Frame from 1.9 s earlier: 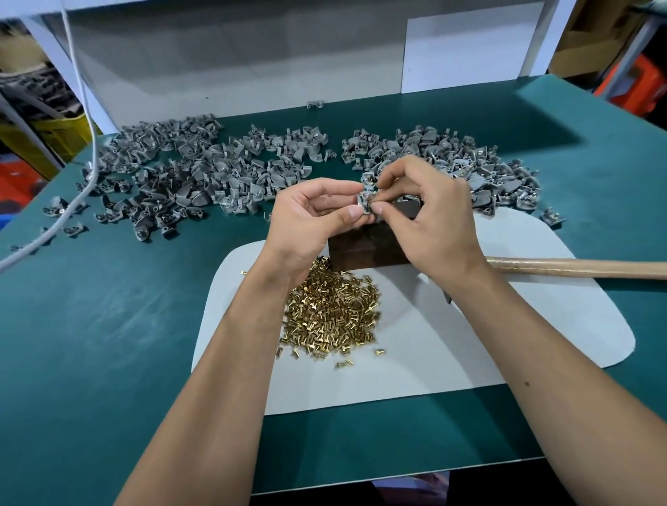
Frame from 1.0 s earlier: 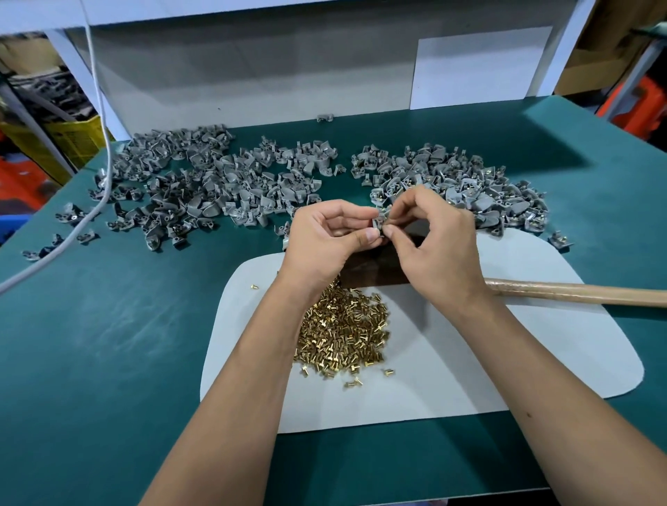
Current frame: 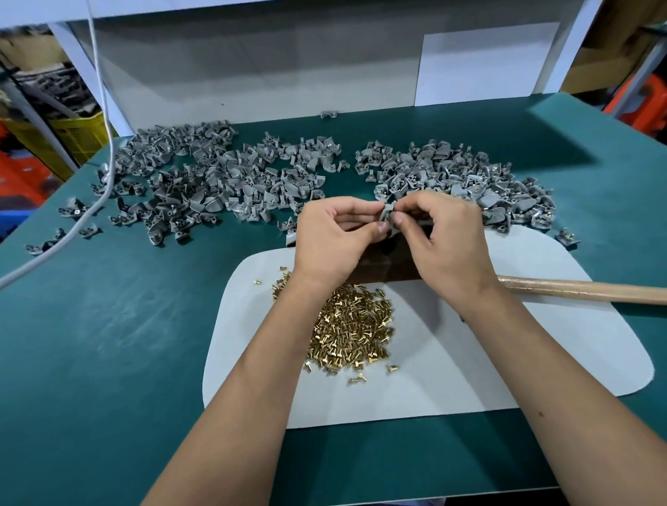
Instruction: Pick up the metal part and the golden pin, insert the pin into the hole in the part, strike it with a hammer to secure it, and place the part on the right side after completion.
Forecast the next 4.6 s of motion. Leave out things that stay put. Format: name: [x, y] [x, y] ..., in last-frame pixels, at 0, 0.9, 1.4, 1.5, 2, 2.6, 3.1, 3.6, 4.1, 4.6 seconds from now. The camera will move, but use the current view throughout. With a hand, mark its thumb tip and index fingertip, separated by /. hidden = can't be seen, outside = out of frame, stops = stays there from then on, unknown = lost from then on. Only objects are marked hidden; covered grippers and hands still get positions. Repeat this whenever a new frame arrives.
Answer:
wooden-handled hammer: [555, 288] [555, 288] [555, 288] [555, 288] [566, 291] [550, 236] [538, 251] [529, 225] [534, 253] [523, 230]
small grey metal part: [387, 213] [390, 214] [391, 213] [391, 214] [396, 223] [399, 238] stops
golden pin: [391, 214] [394, 215] [395, 213] [395, 214] [399, 221] [399, 234] stops
left hand: [386, 232]/[382, 210] [391, 232]/[391, 220] [393, 230]/[390, 215] [401, 237]/[392, 216] [391, 219]/[396, 217] [391, 244]/[386, 241] stops
right hand: [398, 212]/[393, 208] [403, 215]/[398, 214] [402, 211]/[395, 210] [405, 211]/[395, 211] [472, 270]/[476, 265] [460, 197]/[466, 217] [433, 210]/[448, 230] [442, 170]/[440, 181] [417, 209]/[430, 222] [420, 179]/[428, 191]

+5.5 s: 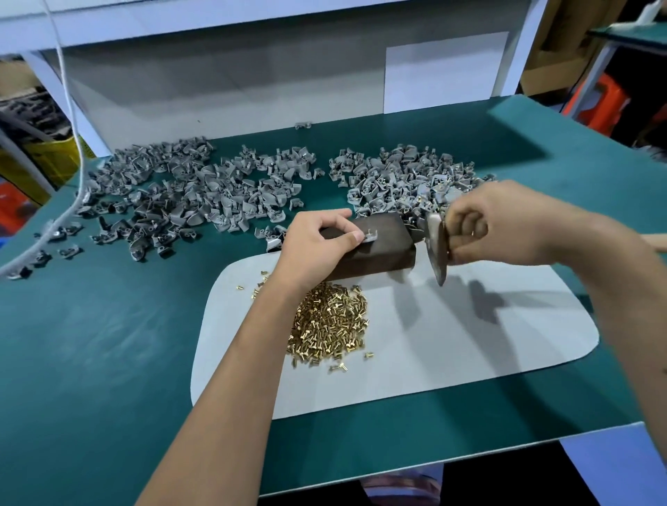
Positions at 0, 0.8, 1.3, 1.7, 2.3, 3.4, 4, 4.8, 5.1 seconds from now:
wooden-handled hammer: [537, 245] [496, 271] stops
small grey metal part: [369, 236] [362, 222] hidden hidden hidden hidden hidden hidden hidden
small grey metal part: hidden hidden hidden [219, 224] [204, 216] [341, 214] [348, 219] [351, 212] [354, 215]
left hand: [361, 237]/[364, 239] [349, 217]/[351, 227] [253, 242]/[268, 227] [213, 237]/[224, 221] [208, 220]/[202, 220] [338, 225]/[337, 206] [344, 231]/[344, 208] [348, 227]/[346, 206] [344, 221]/[349, 208]
right hand: [446, 263]/[456, 248] [366, 226]/[362, 213] [382, 216]/[378, 203] [274, 272]/[271, 271] [242, 276]/[238, 279] [356, 216]/[348, 191] [357, 220]/[358, 195] [362, 216]/[363, 200] [371, 208]/[365, 205]

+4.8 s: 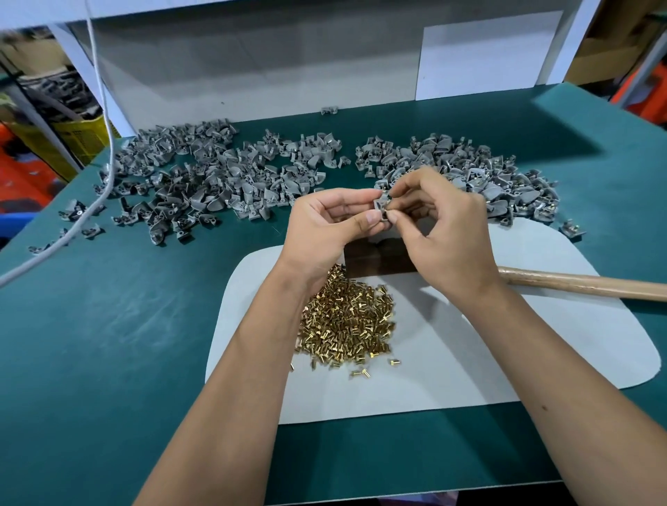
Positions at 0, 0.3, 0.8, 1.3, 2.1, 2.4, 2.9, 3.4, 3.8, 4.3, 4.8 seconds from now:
wooden-handled hammer: [560, 282] [560, 282] [560, 282] [560, 282] [582, 285] [581, 285] [553, 227] [553, 223] [535, 217] [534, 244] [530, 222]
small grey metal part: [381, 206] [384, 209] [392, 200] [394, 207] [396, 228] [396, 229] [394, 228] [396, 229] [396, 228] [393, 232] [394, 227]
golden pin: [387, 212] [391, 208] [397, 202] [399, 208] [397, 225] stops
left hand: [377, 221]/[376, 198] [373, 215]/[379, 200] [389, 220]/[384, 204] [391, 226]/[389, 211] [387, 229]/[386, 220] [388, 232]/[389, 227] [385, 234]/[387, 229] stops
right hand: [394, 210]/[396, 192] [404, 201]/[397, 198] [409, 196]/[404, 196] [411, 205]/[406, 203] [469, 276]/[474, 258] [480, 283]/[480, 274] [438, 186]/[457, 214] [437, 173]/[458, 199] [427, 165]/[436, 188] [414, 199]/[430, 217] [417, 174]/[427, 191]

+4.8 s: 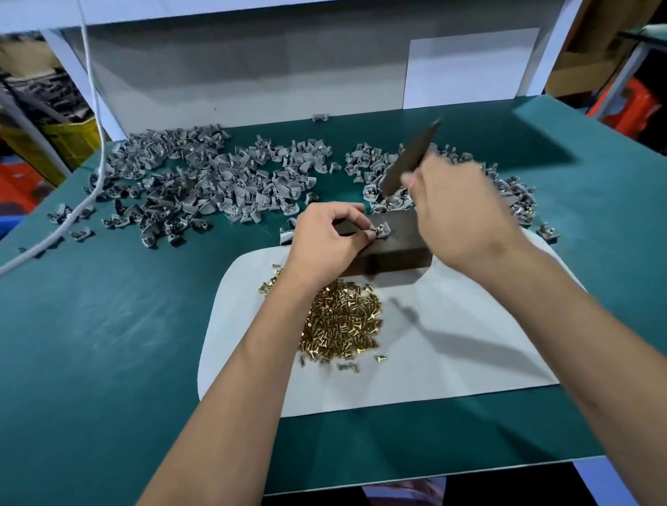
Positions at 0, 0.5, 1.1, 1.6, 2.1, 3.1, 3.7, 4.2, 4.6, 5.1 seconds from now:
wooden-handled hammer: [505, 224] [513, 236] [554, 275] [526, 285] stops
small grey metal part: hidden hidden hidden hidden hidden [299, 230] [294, 213] [363, 207] [373, 208] [378, 213]
golden pin: hidden hidden hidden hidden hidden hidden [317, 274] [369, 211] [376, 209] [383, 206]
left hand: [369, 236]/[371, 233] [370, 236]/[373, 233] [376, 232]/[380, 235] [366, 220]/[370, 230] [291, 234]/[297, 213] [291, 224]/[289, 230] [288, 205]/[294, 212] [350, 207]/[361, 200] [360, 209]/[369, 204] [370, 224]/[373, 207]
right hand: [402, 180]/[413, 196] [393, 204]/[414, 220] [452, 285]/[466, 279] [373, 228]/[375, 220] [425, 192]/[452, 217] [305, 308]/[305, 294] [322, 275]/[322, 267] [371, 217]/[377, 200] [377, 213]/[387, 201] [388, 208]/[393, 200]

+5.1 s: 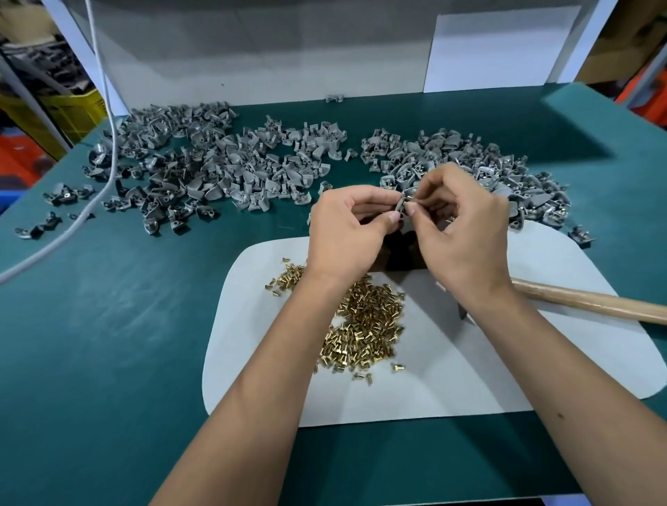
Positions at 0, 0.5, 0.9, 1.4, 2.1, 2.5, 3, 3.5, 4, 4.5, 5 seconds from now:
wooden-handled hammer: [563, 297] [563, 297] [563, 297] [563, 297] [563, 297] [563, 297] [563, 297] [563, 297] [603, 258] [551, 257] [583, 235]
small grey metal part: [401, 209] [402, 211] [403, 211] [399, 206] [401, 205] [399, 209] [403, 213] [411, 229] stops
golden pin: [409, 201] [406, 213] [407, 216] [403, 211] [406, 206] [403, 211] [408, 214] [412, 225] stops
left hand: [391, 220]/[396, 201] [391, 224]/[398, 207] [392, 226]/[397, 208] [398, 224]/[393, 201] [398, 228]/[396, 195] [399, 231]/[396, 200] [402, 233]/[404, 205] [404, 229]/[406, 222] [402, 232]/[401, 228] stops
right hand: [414, 204]/[420, 195] [411, 215]/[421, 198] [418, 216]/[423, 201] [411, 211]/[411, 195] [416, 203]/[411, 199] [414, 211]/[410, 209] [416, 216]/[409, 216] [476, 243]/[487, 250] [484, 221]/[489, 223] [428, 194]/[444, 219] [443, 175]/[465, 203]

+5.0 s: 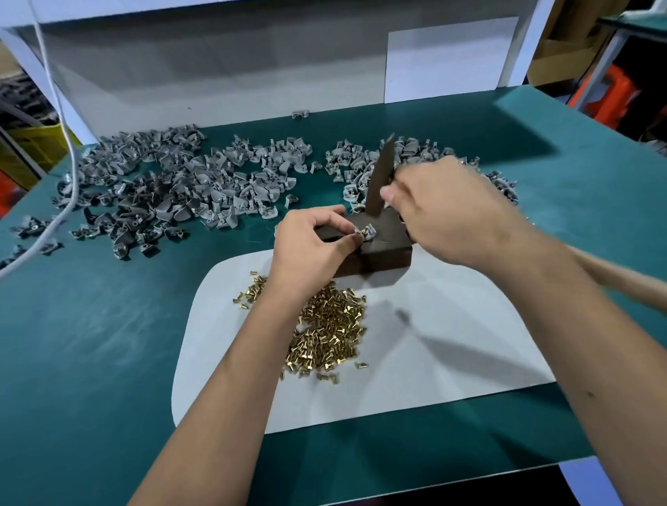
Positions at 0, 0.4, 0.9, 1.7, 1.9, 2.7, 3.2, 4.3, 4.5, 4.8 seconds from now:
wooden-handled hammer: [500, 227] [504, 221] [502, 234] [490, 245] [500, 235] [522, 278] [494, 222] [498, 266] stops
left hand: [361, 239]/[359, 235] [362, 238]/[360, 233] [360, 240]/[360, 236] [359, 239]/[359, 234] [358, 239]/[359, 235] [352, 230]/[356, 232] [354, 234]/[356, 233] [349, 233]/[354, 239] [348, 232]/[354, 240] [337, 210]/[344, 225]
right hand: [386, 182]/[409, 206] [398, 170]/[412, 191] [380, 198]/[407, 217] [379, 193]/[388, 206] [378, 203]/[408, 220] [428, 285]/[448, 265] [409, 173]/[412, 205] [408, 262]/[415, 263] [360, 238]/[356, 218] [353, 227]/[369, 225]

